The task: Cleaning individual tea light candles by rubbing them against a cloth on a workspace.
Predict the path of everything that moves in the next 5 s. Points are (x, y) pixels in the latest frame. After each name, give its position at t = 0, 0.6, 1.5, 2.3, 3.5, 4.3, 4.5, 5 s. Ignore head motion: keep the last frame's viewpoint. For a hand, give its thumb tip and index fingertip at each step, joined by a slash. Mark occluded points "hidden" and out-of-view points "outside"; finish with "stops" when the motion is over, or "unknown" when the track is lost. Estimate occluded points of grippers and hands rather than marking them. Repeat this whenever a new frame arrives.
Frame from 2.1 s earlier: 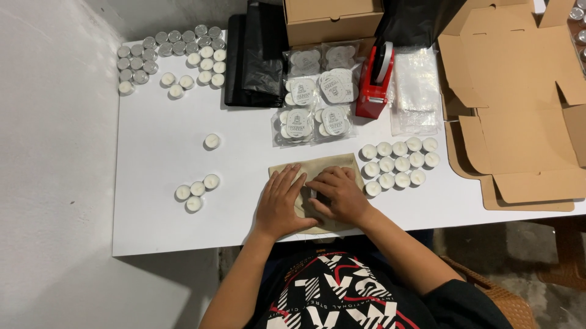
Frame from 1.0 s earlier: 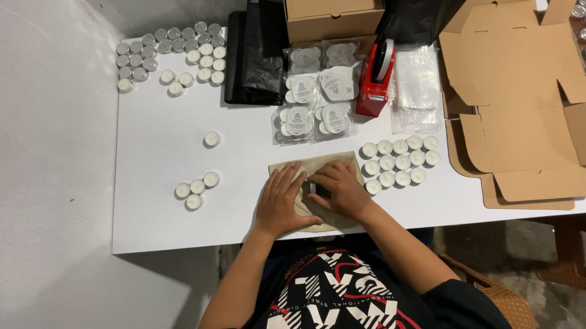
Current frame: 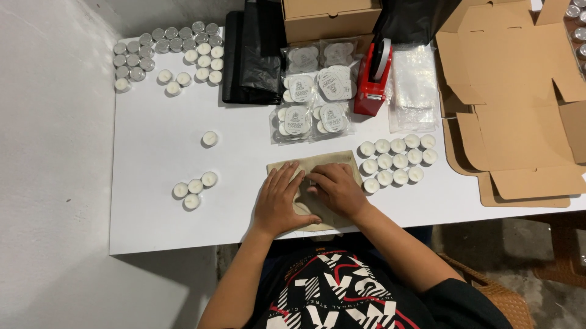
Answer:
white tea light candle: (311, 184) (311, 183) (311, 187) (316, 203) hidden (431, 172) stops
white tea light candle: (209, 178) (209, 178) (209, 178) (209, 178) (209, 178) (209, 176) (278, 184) (309, 186)
left hand: (322, 222)/(304, 173) (321, 221)/(304, 172) (322, 222)/(304, 172) (315, 218)/(303, 172) (326, 225)/(305, 174) (222, 179)/(212, 166) (285, 190)/(282, 170) (311, 206)/(299, 167)
right hand: (309, 187)/(309, 175) (310, 186)/(309, 176) (309, 192)/(308, 179) (313, 210)/(311, 195) (404, 187)/(406, 178) (311, 208)/(307, 198) (313, 203)/(310, 191) (309, 196)/(306, 178)

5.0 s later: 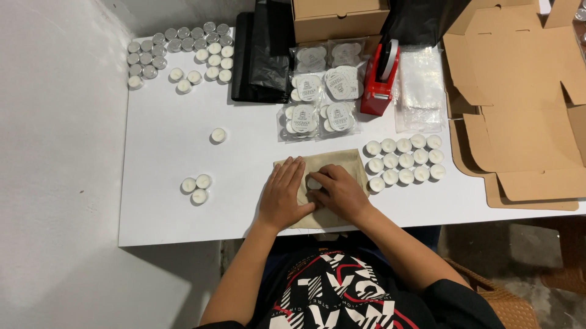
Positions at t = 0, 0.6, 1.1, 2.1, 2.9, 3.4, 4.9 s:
white tea light candle: (314, 182) (318, 195) (325, 190) (322, 161) (313, 180) (314, 174) (311, 181)
left hand: (316, 203)/(304, 163) (318, 206)/(304, 164) (320, 209)/(303, 163) (323, 215)/(303, 162) stops
right hand: (314, 192)/(311, 175) (319, 200)/(315, 186) (325, 197)/(322, 182) (323, 174)/(323, 160) (312, 186)/(313, 171) (313, 173)/(309, 165) (308, 186)/(311, 173)

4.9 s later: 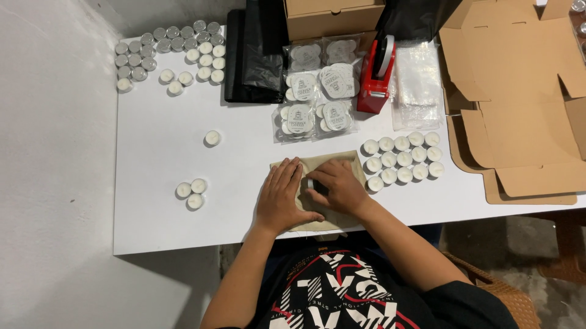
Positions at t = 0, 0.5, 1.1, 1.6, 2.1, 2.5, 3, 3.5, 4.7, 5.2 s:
white tea light candle: (310, 184) (314, 176) (314, 173) (312, 170) (316, 178) (313, 190) (312, 182) stops
right hand: (307, 188)/(309, 175) (311, 181)/(310, 169) (311, 181)/(312, 167) (309, 179)/(308, 163) (315, 180)/(312, 170) (309, 196)/(309, 183) (308, 191)/(308, 176) stops

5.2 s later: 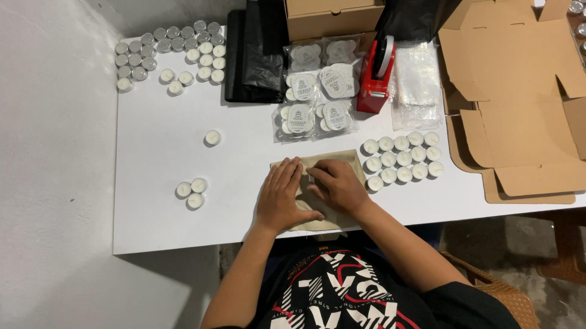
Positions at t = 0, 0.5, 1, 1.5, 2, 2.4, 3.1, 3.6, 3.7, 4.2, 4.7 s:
white tea light candle: (311, 179) (312, 184) (309, 191) (310, 198) (307, 175) (321, 182) (307, 184) (311, 200) (326, 187) (331, 179) (331, 175)
left hand: (323, 216)/(302, 165) (322, 216)/(302, 165) (318, 213)/(302, 165) (315, 213)/(302, 166) (318, 216)/(301, 165) (319, 216)/(300, 165) (316, 215)/(300, 165) (308, 209)/(300, 165) (320, 213)/(301, 165) (324, 216)/(301, 166) (325, 215)/(300, 165)
right hand: (310, 182)/(309, 172) (310, 183)/(308, 175) (308, 197)/(307, 185) (304, 208)/(306, 191) (303, 182)/(304, 169) (317, 191)/(317, 178) (308, 187)/(305, 176) (312, 199)/(308, 190) (322, 192)/(319, 181) (329, 185)/(325, 174) (328, 181)/(325, 171)

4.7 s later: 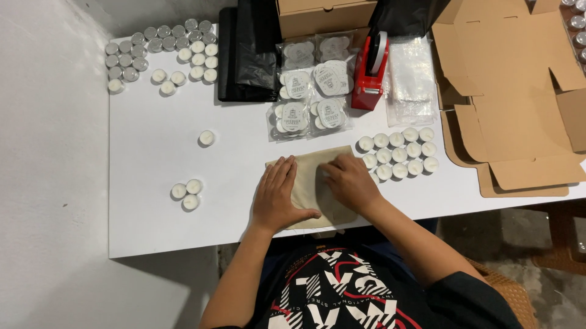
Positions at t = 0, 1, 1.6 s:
white tea light candle: (327, 173) (391, 158) (403, 156)
left hand: (322, 214)/(296, 163) (324, 218)/(296, 166) (305, 188)/(288, 160)
right hand: (324, 179)/(322, 169) (382, 164)/(387, 145) (353, 202)/(351, 181)

